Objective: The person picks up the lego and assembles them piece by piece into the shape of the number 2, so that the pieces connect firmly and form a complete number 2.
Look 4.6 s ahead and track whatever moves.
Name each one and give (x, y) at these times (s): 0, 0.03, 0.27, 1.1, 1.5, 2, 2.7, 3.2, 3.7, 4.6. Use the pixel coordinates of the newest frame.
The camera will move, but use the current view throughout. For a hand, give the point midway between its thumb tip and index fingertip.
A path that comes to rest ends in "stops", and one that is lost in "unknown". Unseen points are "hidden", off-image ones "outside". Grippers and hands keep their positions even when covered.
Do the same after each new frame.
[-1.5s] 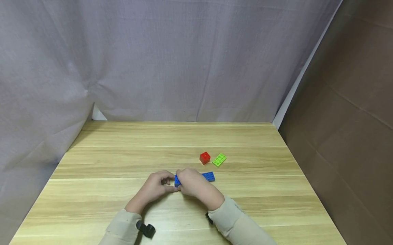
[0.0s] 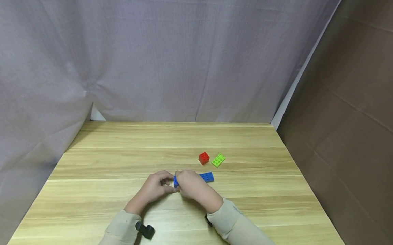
right hand: (185, 184) (185, 184) (185, 184) (185, 184) (185, 184) (183, 183) (181, 179) (187, 171) (203, 166) (210, 173)

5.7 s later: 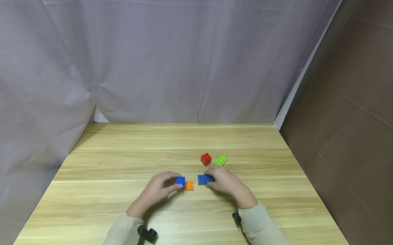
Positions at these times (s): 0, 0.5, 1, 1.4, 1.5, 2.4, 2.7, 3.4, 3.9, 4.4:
long blue lego brick: (206, 180) (204, 178) (202, 177) (201, 176) (201, 176) (196, 175) (195, 175) (194, 177) (192, 178) (190, 179)
right hand: (211, 180) (209, 178) (207, 176) (206, 175) (206, 176) (202, 175) (200, 174) (199, 177) (198, 177) (195, 178)

